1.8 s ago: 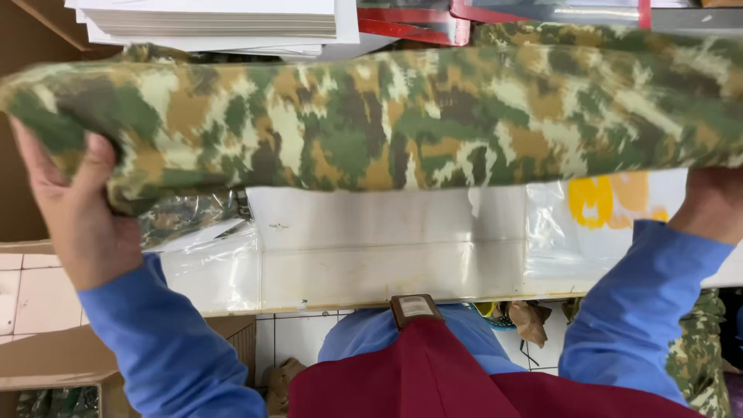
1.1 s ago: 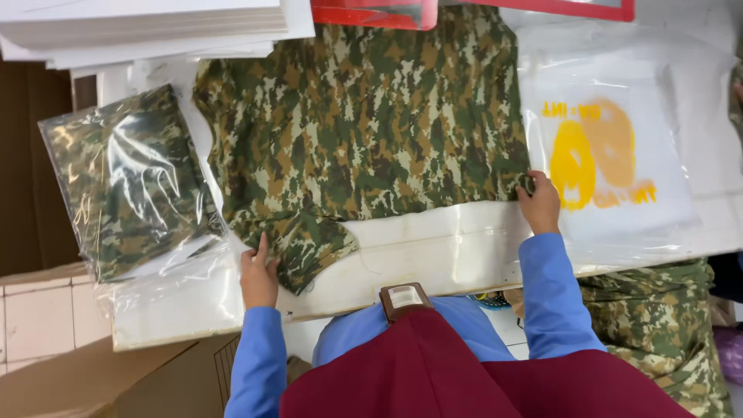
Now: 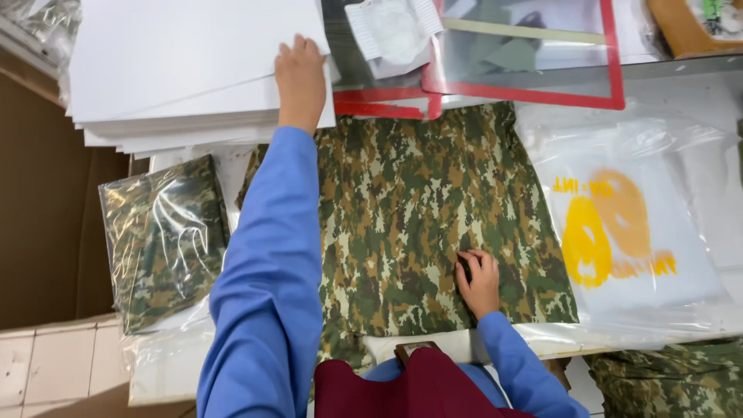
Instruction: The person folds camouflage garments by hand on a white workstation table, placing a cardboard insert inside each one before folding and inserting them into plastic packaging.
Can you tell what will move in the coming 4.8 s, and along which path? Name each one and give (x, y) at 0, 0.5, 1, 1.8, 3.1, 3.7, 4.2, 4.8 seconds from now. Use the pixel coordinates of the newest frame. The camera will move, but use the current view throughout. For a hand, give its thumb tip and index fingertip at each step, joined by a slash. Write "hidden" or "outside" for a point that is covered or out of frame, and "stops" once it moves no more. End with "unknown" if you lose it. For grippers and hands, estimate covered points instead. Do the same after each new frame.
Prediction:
camouflage T-shirt: (406, 223) (406, 223) (406, 223) (406, 223) (406, 223) (413, 216) (414, 199) (416, 197)
white cardboard insert: (197, 46) (182, 50) (184, 62) (253, 185) (339, 227) (331, 231) (330, 226) (332, 215)
left hand: (328, 54)/(310, 35) (294, 61)/(279, 84) (283, 105)/(284, 107) (409, 301)/(417, 295) (278, 305)/(238, 292) (327, 382)/(318, 409) (316, 232)/(290, 216) (299, 220)/(278, 207)
right hand: (459, 268)/(461, 258) (456, 273)/(457, 264) (458, 271)/(458, 263) (539, 269)/(467, 239) (406, 229)/(419, 213) (399, 232)/(395, 220) (398, 257)/(397, 242) (563, 193)/(570, 185)

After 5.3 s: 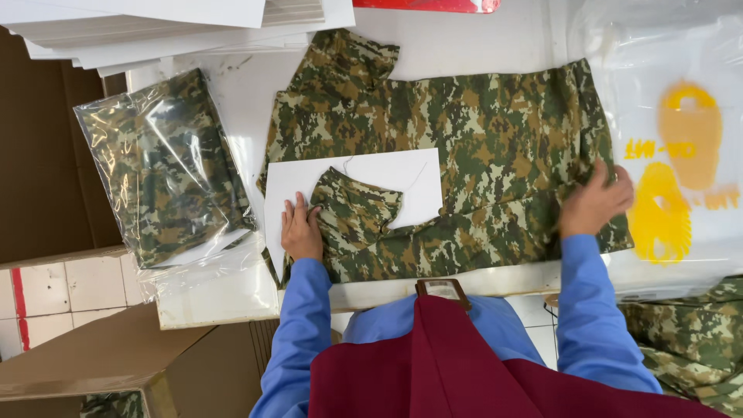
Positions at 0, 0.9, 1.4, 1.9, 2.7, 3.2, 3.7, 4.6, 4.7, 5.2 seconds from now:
camouflage T-shirt: (447, 174) (445, 171) (451, 165) (451, 174) (456, 175) (462, 168) (447, 176) (473, 206) (495, 198) (499, 195)
white cardboard insert: (352, 197) (357, 188) (357, 188) (357, 188) (357, 188) (357, 188) (357, 188) (368, 215) (390, 205) (395, 194)
left hand: (318, 209)/(300, 198) (318, 204)/(306, 209) (319, 206)/(307, 207) (320, 208)/(308, 208) (316, 209)/(310, 206) (354, 200)/(348, 189) (324, 101)/(305, 73) (324, 239)/(328, 238) (343, 226)/(351, 228) (347, 215)/(356, 221)
right hand: (594, 189)/(602, 164) (354, 160)/(352, 163) (385, 174)/(376, 182) (385, 156)/(379, 160) (582, 337)/(581, 340) (408, 267)/(402, 251) (579, 85)/(560, 49) (682, 153)/(691, 158) (711, 139)/(720, 151) (422, 178)/(425, 135)

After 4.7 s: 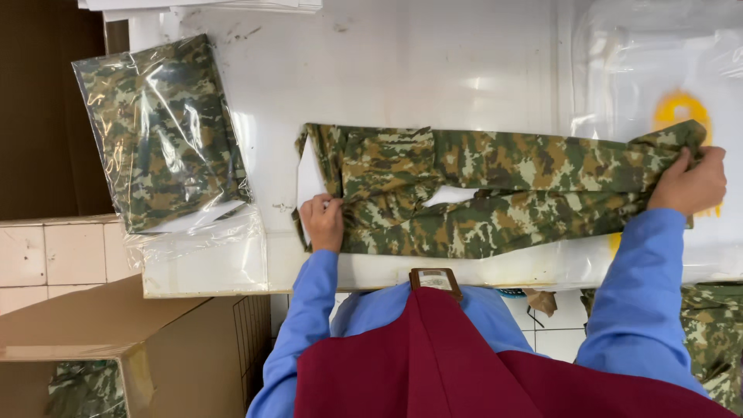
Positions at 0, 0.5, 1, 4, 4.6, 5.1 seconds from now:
white cardboard insert: (383, 189) (389, 178) stops
green thread snips with striped cord: hidden hidden hidden outside (477, 188) (475, 156)
left hand: (335, 204)/(343, 207) (340, 193)/(348, 200) (340, 198)/(326, 182) (436, 229)/(422, 215) (432, 113)/(439, 102) (455, 171)/(455, 166)
right hand: (697, 139)/(705, 150) (417, 158)/(423, 117) (414, 237)/(408, 223) outside (448, 200)/(463, 176) (457, 159)/(458, 161)

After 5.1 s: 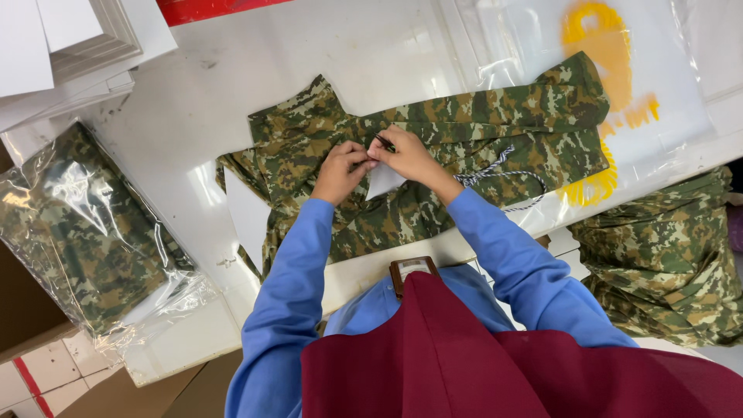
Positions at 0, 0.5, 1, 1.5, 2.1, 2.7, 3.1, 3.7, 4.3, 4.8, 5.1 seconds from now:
green thread snips with striped cord: (389, 146) (383, 154) (381, 156) (395, 155) (382, 157) hidden hidden hidden hidden outside outside
left hand: (377, 168)/(376, 161) (366, 145)/(360, 145) (372, 148)/(366, 150) (365, 143)/(356, 150) (367, 140)/(359, 149) unknown
right hand: (372, 156)/(376, 157) (366, 164)/(370, 157) (359, 169)/(371, 165) (382, 166)/(384, 160) (363, 168)/(371, 163) unknown

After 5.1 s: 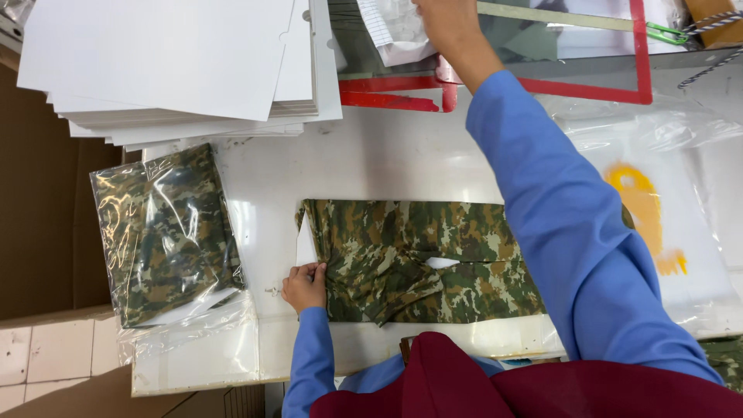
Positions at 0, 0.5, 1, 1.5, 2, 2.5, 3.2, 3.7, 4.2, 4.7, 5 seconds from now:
camouflage T-shirt: (464, 259) (459, 260) (456, 258) (464, 261) (469, 262) (465, 269) (398, 266) (395, 209) (417, 186) (403, 248) (407, 253)
white cardboard insert: (377, 259) (377, 259) (377, 259) (377, 259) (377, 259) (377, 259) (377, 259) (389, 214) (415, 191) (403, 253) (411, 259)
clear plastic bag with yellow logo: (618, 305) (618, 305) (618, 305) (618, 305) (618, 305) (618, 305) (618, 305) (618, 305) (618, 305) (619, 295) (622, 268)
left hand: (325, 269)/(319, 273) (319, 273)/(315, 279) (317, 278)/(312, 280) (315, 278)/(310, 278) (317, 276)/(312, 279) (327, 269)/(317, 273) (299, 322)/(288, 321) (354, 330)/(356, 328) (361, 227)/(352, 230) (367, 337)/(359, 337) (380, 324)/(360, 299)

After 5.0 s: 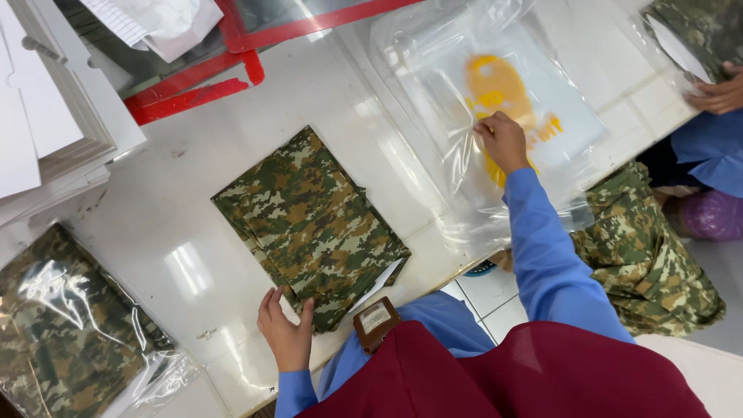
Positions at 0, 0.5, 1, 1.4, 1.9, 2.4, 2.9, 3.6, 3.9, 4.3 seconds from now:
clear plastic bag with yellow logo: (502, 151) (294, 187) (283, 214) (397, 213) (229, 226) (258, 236) (231, 255) (220, 271) (225, 272) (215, 276)
clear plastic bag with yellow logo: hidden (312, 180) (367, 167) (480, 167) (491, 114) (530, 125) stops
left hand: (313, 308)/(285, 294) (295, 250)/(287, 242) (229, 287)/(234, 292) (337, 284)/(312, 259) (200, 297)/(191, 285) (306, 288)/(315, 275) (227, 308)/(209, 309) (308, 285)/(306, 287) (293, 278)/(295, 276) (227, 293)/(237, 290)
right hand: (472, 130)/(473, 131) (329, 163)/(333, 134) (444, 123)/(453, 123) (524, 129)/(540, 102) (525, 140)/(510, 126) (300, 249)/(293, 254) (311, 255)/(312, 250) (321, 257)/(319, 257) (308, 280)/(298, 275) (311, 293)/(304, 292)

